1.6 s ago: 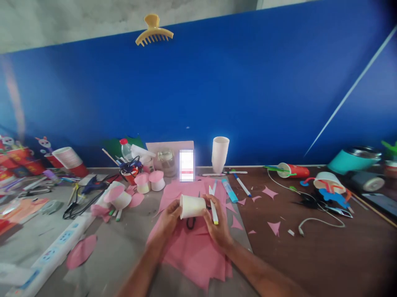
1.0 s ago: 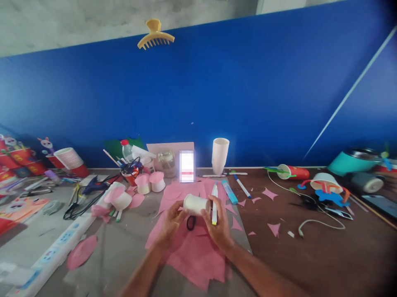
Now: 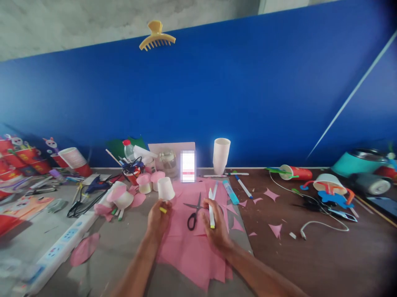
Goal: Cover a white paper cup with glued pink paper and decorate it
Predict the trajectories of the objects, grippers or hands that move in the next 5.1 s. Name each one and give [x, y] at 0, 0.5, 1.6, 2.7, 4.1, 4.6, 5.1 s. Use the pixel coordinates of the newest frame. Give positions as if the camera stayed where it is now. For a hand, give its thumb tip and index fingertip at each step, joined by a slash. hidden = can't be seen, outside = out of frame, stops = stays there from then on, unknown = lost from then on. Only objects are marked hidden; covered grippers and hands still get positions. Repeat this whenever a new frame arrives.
white paper cup: [166, 189] [159, 189] [161, 195] [152, 194] stops
pink paper circle: [175, 190] [175, 190] [175, 190] [175, 190] hidden [180, 208] [193, 212]
left hand: [165, 198]/[162, 199] [161, 201]/[159, 198] [149, 195]/[148, 192] [132, 194]/[133, 191] unknown

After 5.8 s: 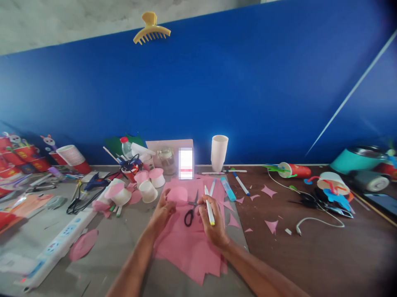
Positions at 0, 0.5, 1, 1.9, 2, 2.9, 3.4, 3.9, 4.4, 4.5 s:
white marker with yellow end: [210, 210] [209, 211] [210, 211] [211, 210] [210, 210] [208, 209] [208, 208] [214, 207] [194, 200] [181, 196]
yellow marker cap: hidden [170, 202] [157, 199] [183, 205] [182, 202] [189, 208] [192, 206] [203, 189] [197, 189] [183, 187]
pink paper circle: [177, 196] [184, 204] [179, 214] stops
left hand: [178, 200]/[174, 195] [175, 208]/[177, 193] [166, 199]/[161, 187] [186, 206]/[186, 197] [185, 204]/[188, 201] [186, 206]/[187, 210] [191, 208]/[190, 213] [171, 194]/[173, 192] [174, 210]/[172, 205] [173, 211]/[172, 206]

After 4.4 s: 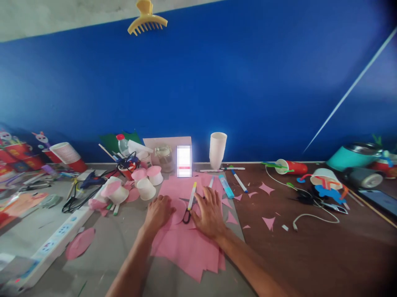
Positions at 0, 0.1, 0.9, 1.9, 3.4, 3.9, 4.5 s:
white marker with yellow end: [192, 198] [176, 190] stops
yellow marker cap: [195, 186] [179, 183] stops
pink paper circle: [177, 212] [177, 212] [178, 220] [178, 223] [185, 198] [187, 202] [187, 201]
left hand: [171, 207]/[170, 202] [171, 208]/[170, 204] [173, 215]/[178, 200] [170, 195]/[170, 192] [188, 206]/[188, 209] [185, 203]/[184, 208] [189, 204]/[187, 206]
right hand: [193, 208]/[194, 195] [193, 209]/[192, 197] [191, 211]/[190, 199] [192, 210]/[188, 214] [193, 211]/[189, 213] [198, 204]/[196, 201] [197, 203]/[196, 198]

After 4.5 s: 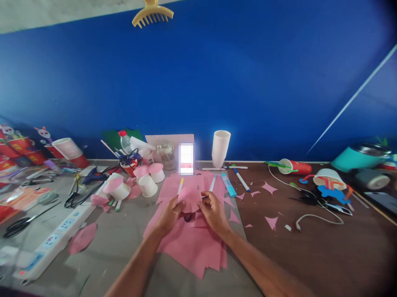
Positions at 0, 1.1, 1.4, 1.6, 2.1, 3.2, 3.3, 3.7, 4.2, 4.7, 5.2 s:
pink paper circle: [190, 199] [190, 200] [189, 201] [189, 202] [192, 196] [190, 203] [189, 200] [190, 202] [189, 202] [181, 197] [170, 188]
left hand: [191, 202]/[190, 204] [197, 208]/[192, 196] stops
right hand: [200, 201]/[199, 196] [199, 203]/[196, 195] [196, 204]/[198, 208] [198, 204]/[200, 211] [198, 202]/[201, 211] [197, 202]/[200, 211] [196, 203]/[200, 212] [196, 204]/[201, 211] [195, 203]/[201, 212] [198, 198]/[201, 208] [204, 200]/[201, 197]

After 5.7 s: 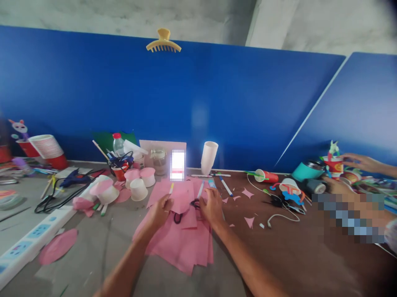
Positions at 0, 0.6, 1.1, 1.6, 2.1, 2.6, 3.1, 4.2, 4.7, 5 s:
pink paper circle: [180, 202] [189, 223] [194, 244] [194, 244] [194, 244] [194, 244] [194, 244] hidden hidden hidden
blue and clear glue stick: [213, 185] [214, 191] [203, 199] [203, 217] [206, 213] [193, 193] [199, 201] [202, 208] [204, 211] [202, 204]
teal glue stick cap: [218, 196] [217, 196] [214, 203] [210, 219] [213, 220] [232, 202] [218, 226] [214, 237] [213, 241] [215, 238]
left hand: [174, 200]/[174, 203] [186, 240]/[192, 224] [181, 206]/[181, 192] [193, 225]/[196, 220] [198, 229]/[197, 230] [178, 202]/[180, 213] [190, 219]/[194, 211] [198, 225]/[201, 221] [201, 228]/[205, 227] [196, 220]/[199, 217]
right hand: [203, 196]/[202, 190] [216, 198]/[219, 190] [219, 200]/[215, 201] [206, 218]/[202, 220] [210, 217]/[208, 228] [231, 205]/[234, 201] [204, 227]/[202, 219] [205, 221]/[199, 239] [202, 224]/[201, 244] [205, 226]/[204, 230]

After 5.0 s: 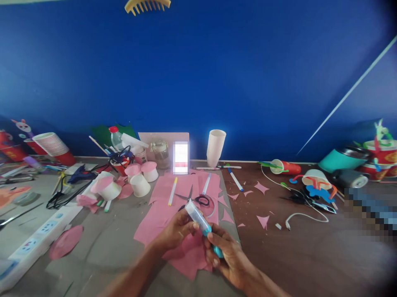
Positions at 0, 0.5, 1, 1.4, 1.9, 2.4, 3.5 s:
blue and clear glue stick: [198, 219] [200, 220] [200, 222] [200, 222] [198, 219] [201, 220] [226, 207]
teal glue stick cap: [218, 251] [219, 248] [218, 249] [218, 254] [217, 246] [216, 251] [244, 232]
left hand: [198, 224]/[202, 218] [201, 228]/[206, 223] [202, 230]/[207, 225] [201, 228]/[206, 224] [202, 228]/[207, 223] [203, 232]/[207, 216] [190, 243]/[205, 245]
right hand: [208, 231]/[207, 233] [211, 228]/[207, 238] [207, 224]/[204, 243] [208, 221]/[203, 246] [208, 220]/[204, 247] [207, 235]/[203, 227] [237, 220]/[231, 205]

